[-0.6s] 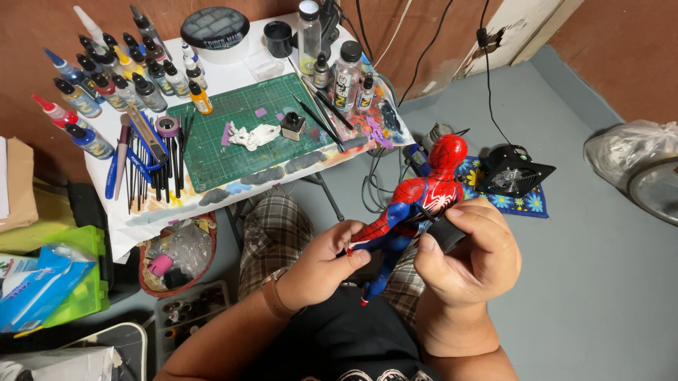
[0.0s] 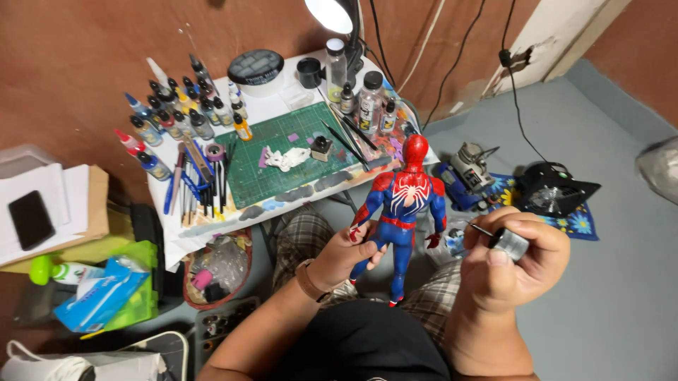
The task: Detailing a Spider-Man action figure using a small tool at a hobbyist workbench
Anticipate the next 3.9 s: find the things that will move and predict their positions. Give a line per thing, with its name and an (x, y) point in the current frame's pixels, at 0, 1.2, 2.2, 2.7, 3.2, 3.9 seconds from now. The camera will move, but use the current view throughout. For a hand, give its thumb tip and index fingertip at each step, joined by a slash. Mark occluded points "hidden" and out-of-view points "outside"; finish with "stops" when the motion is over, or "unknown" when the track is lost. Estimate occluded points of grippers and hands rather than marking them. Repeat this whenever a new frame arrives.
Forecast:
Spider-Man action figure: (404, 210) (252, 96) (219, 94) (227, 92) (224, 69) (227, 21)
black bottle cap with brush applicator: (507, 243) (450, 246) stops
left hand: (380, 244)/(385, 245) (259, 143)/(264, 143) (236, 146)/(244, 128) (243, 144)/(247, 126) (231, 131)/(244, 124) (248, 78)/(243, 63)
right hand: (499, 250)/(513, 231) (451, 245)/(451, 245) stops

